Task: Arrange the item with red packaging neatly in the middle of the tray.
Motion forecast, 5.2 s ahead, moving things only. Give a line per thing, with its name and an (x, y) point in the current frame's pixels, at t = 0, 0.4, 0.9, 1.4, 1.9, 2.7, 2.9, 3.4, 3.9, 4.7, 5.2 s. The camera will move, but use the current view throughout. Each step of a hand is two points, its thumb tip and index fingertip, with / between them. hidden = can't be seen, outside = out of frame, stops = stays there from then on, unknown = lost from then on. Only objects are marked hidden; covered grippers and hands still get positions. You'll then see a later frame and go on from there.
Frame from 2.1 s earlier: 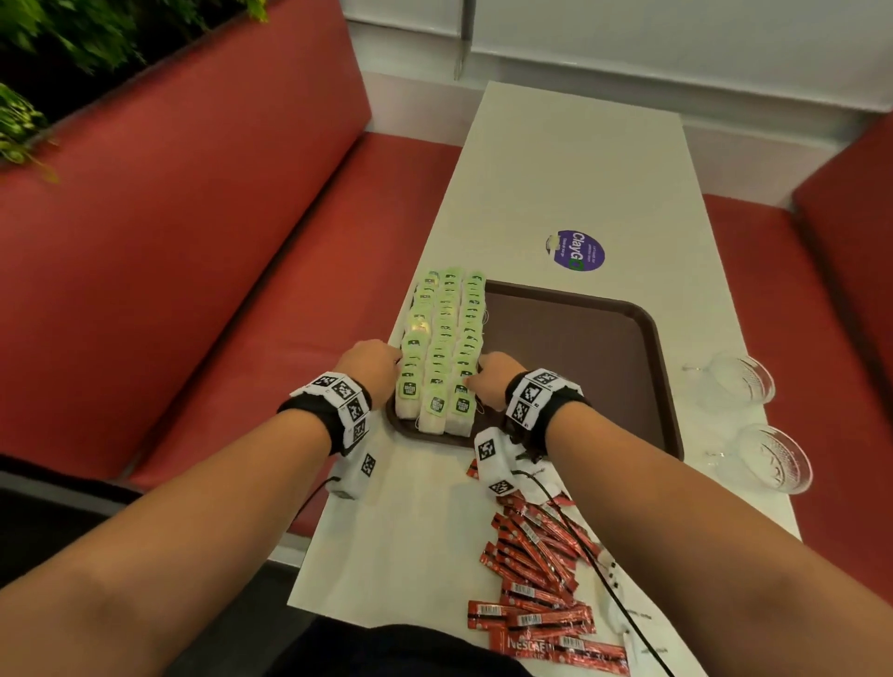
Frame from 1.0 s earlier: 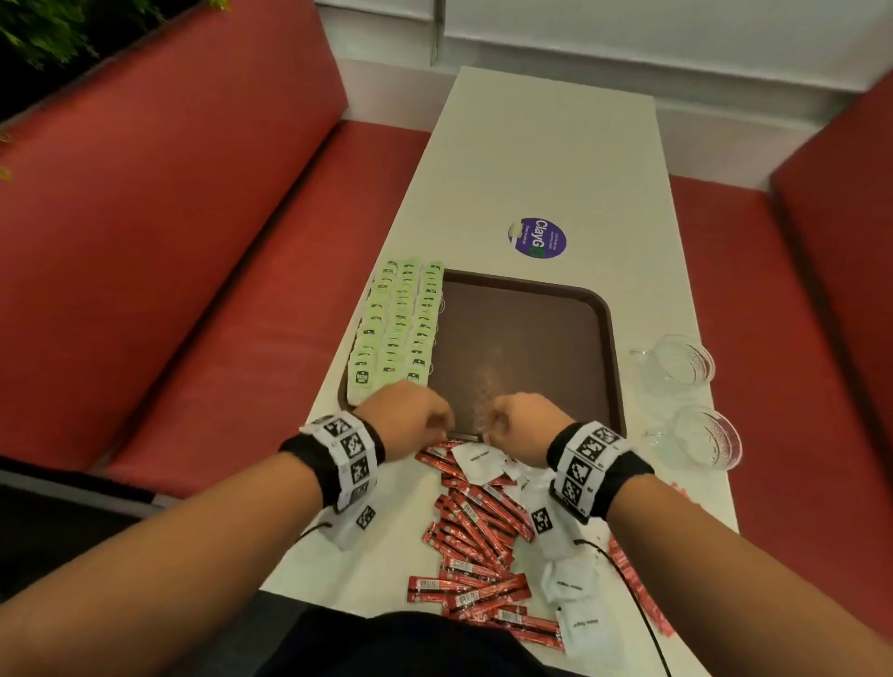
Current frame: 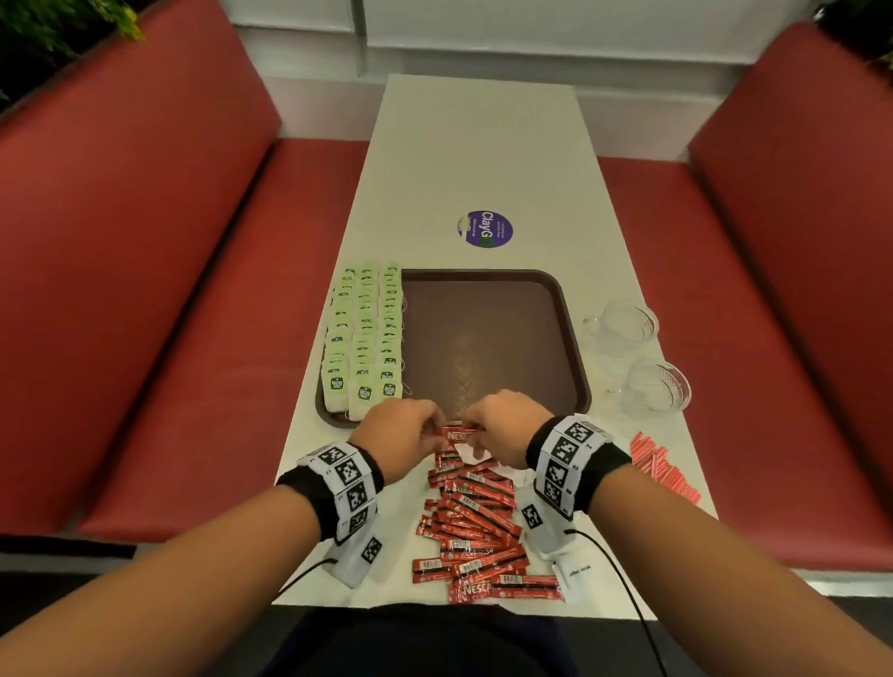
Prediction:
red Nescafe sachet: hidden hidden (477, 411) (471, 330) (446, 278) stops
red Nescafe sachet: (458, 430) (501, 403) (513, 397) (494, 328) (479, 312) (474, 317) (468, 313) (449, 312) (451, 303) (443, 290) (443, 290)
left hand: (449, 438)/(444, 429) (486, 496)/(494, 475) (471, 411)/(478, 411) (459, 332)/(462, 330) (434, 279)/(434, 276) (423, 287)/(428, 286) (463, 264)/(453, 270) (437, 304)/(438, 308) (437, 305)/(437, 302) (467, 384)/(464, 385) (446, 469)/(444, 452)
right hand: (471, 439)/(473, 441) (511, 415)/(510, 413) (493, 415)/(508, 417) (486, 339)/(490, 336) (484, 319)/(485, 318) (478, 320)/(477, 321) (476, 316)/(473, 319) (469, 328)/(478, 305) (496, 425)/(488, 418) (482, 427)/(481, 416) (471, 474)/(468, 456)

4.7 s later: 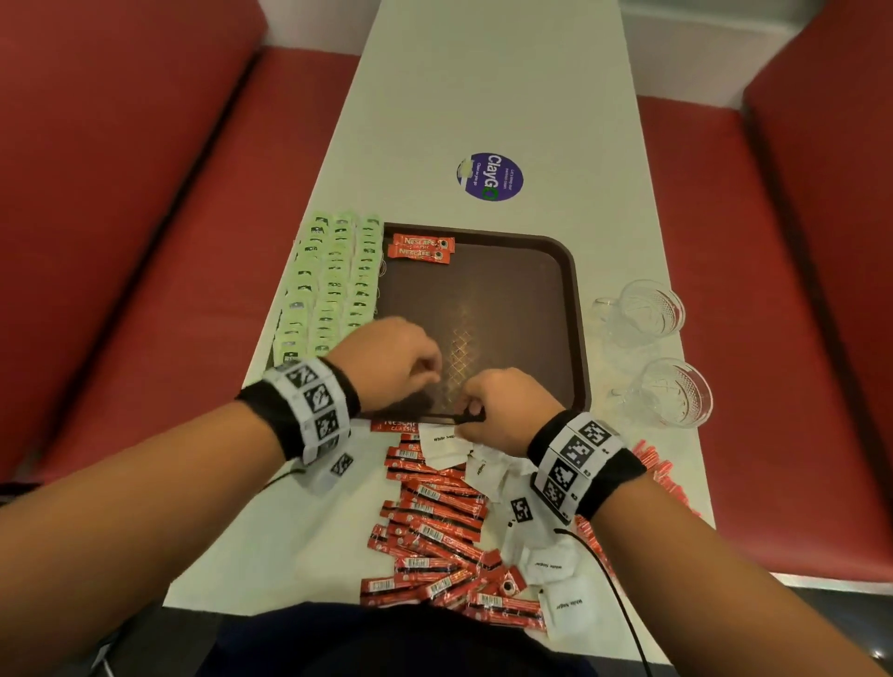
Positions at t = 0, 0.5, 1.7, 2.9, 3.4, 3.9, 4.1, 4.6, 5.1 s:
red Nescafe sachet: hidden hidden hidden (416, 335) (429, 263) (432, 259) (426, 265) stops
red Nescafe sachet: hidden hidden (461, 411) (454, 346) (478, 328) (477, 322) (481, 324) (477, 321) (467, 306)
left hand: (441, 375)/(438, 376) (409, 473)/(410, 450) (427, 494)/(432, 478) (420, 328)/(421, 328) (406, 257)/(409, 259) (412, 249)/(418, 247) (418, 245)/(423, 241) (437, 232)/(437, 233) (454, 300)/(451, 300)
right hand: (455, 427)/(457, 411) (436, 482)/(437, 458) (481, 419)/(474, 421) (449, 354)/(457, 350) (491, 337)/(494, 337) (485, 328)/(490, 330) (487, 329)/(493, 330) (485, 328)/(485, 327) (471, 328)/(478, 305)

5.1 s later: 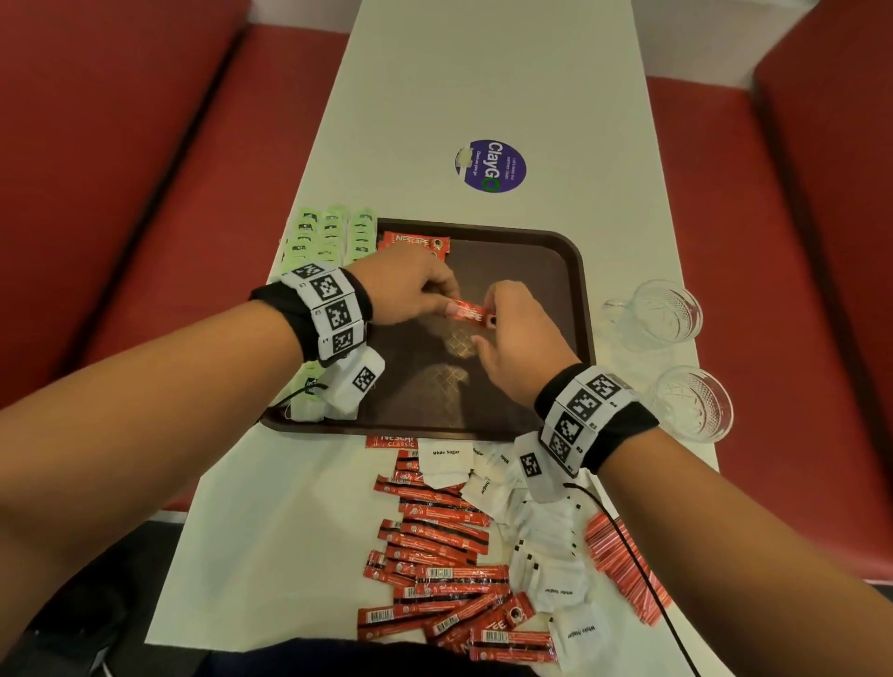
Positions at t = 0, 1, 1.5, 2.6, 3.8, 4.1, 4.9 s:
red Nescafe sachet: (469, 311) (432, 276) (419, 274) stops
red Nescafe sachet: hidden hidden hidden (469, 448) (479, 346) (470, 340) (477, 337)
left hand: (455, 305)/(452, 304) (422, 272)/(423, 258) (424, 418)/(422, 417) (430, 527)/(429, 519) (403, 282)/(400, 285) (415, 272)/(411, 273) (466, 340)/(468, 337)
right hand: (474, 336)/(481, 311) (493, 433)/(486, 432) (454, 486)/(455, 472) (495, 470)/(487, 473) (479, 359)/(487, 355) (486, 352)/(485, 355) (473, 344)/(476, 348)

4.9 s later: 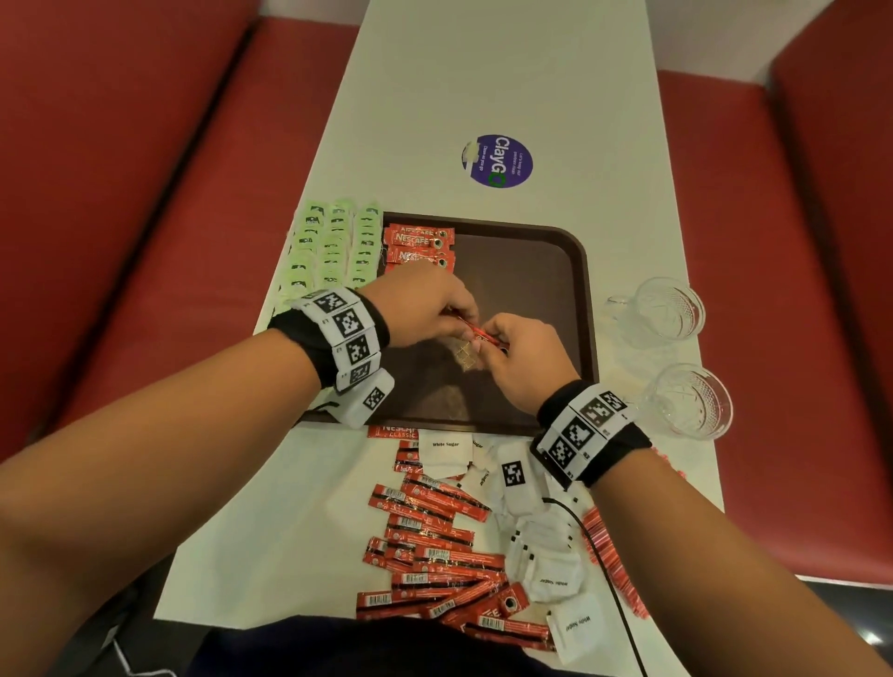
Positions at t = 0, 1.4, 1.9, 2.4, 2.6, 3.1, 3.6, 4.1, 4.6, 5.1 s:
red Nescafe sachet: (479, 331) (420, 289) stops
red Nescafe sachet: hidden hidden hidden (406, 454) (395, 443) (428, 364) (426, 301) (435, 298) (430, 298) (424, 299)
red Nescafe sachet: hidden hidden hidden (446, 435) (439, 435) (470, 373) (479, 352) (474, 348) (489, 343) (455, 335)
left hand: (467, 334)/(469, 331) (426, 452)/(416, 447) (395, 497)/(400, 481) (372, 441)/(381, 439) (379, 424)/(388, 429) (414, 362)/(416, 362) (409, 291)/(410, 288) (427, 289)/(428, 274) (491, 338)/(480, 327) (439, 329)/(444, 328)
right hand: (474, 338)/(477, 341) (441, 505)/(453, 484) (445, 497)/(455, 492) (456, 452)/(453, 449) (423, 438)/(430, 443) (444, 373)/(454, 370) (485, 359)/(488, 364) (482, 356)/(485, 357) (480, 347)/(487, 341) (476, 339)/(479, 330)

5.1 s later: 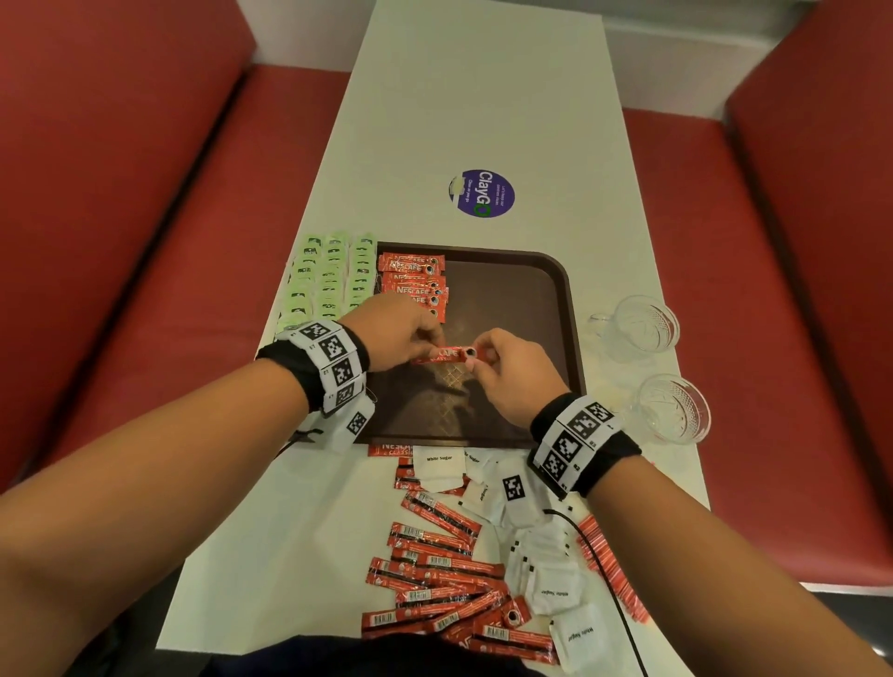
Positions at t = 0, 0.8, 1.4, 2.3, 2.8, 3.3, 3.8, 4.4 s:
red Nescafe sachet: (449, 355) (431, 327) (418, 324) stops
red Nescafe sachet: hidden hidden hidden (391, 480) (385, 445) (414, 399) (423, 339) (428, 335)
red Nescafe sachet: hidden hidden hidden hidden hidden (442, 395) (454, 387) (468, 378)
left hand: (434, 349)/(439, 349) (418, 327)/(414, 320) (405, 469)/(398, 457) (376, 487)/(361, 477) (370, 450)/(361, 452) (409, 405)/(407, 399) (409, 334)/(406, 334) (415, 333)/(410, 328)
right hand: (469, 358)/(472, 349) (482, 445)/(476, 436) (429, 499)/(423, 482) (432, 478)/(433, 478) (431, 450)/(436, 456) (434, 398)/(434, 401) (467, 359)/(458, 370) (469, 350)/(457, 348)

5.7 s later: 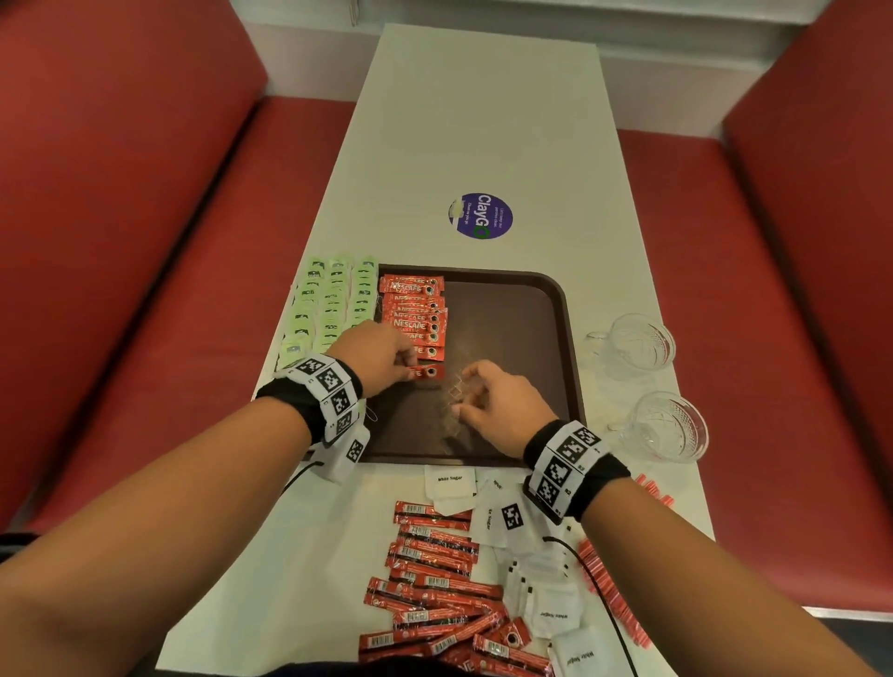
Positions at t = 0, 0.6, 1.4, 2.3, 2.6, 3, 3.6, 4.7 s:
red Nescafe sachet: (427, 371) (429, 363) (408, 365) (408, 365) (408, 365) (408, 365) (408, 365) hidden
red Nescafe sachet: hidden hidden (420, 512) (393, 528) (399, 508) (400, 465) (423, 403) hidden
red Nescafe sachet: hidden hidden hidden (427, 515) (427, 470) (437, 450) (455, 414) (452, 385)
left hand: (413, 372)/(412, 368) (414, 365)/(413, 361) (418, 522)/(417, 495) (367, 533)/(364, 507) (367, 510)/(383, 496) (376, 478)/(369, 476) (397, 395)/(402, 390) (448, 357)/(438, 367)
right hand: (453, 405)/(458, 379) (467, 464)/(466, 455) (440, 558)/(454, 542) (447, 520)/(462, 529) (438, 481)/(434, 472) (411, 463)/(435, 478) (444, 420)/(455, 415) (458, 396)/(465, 400)

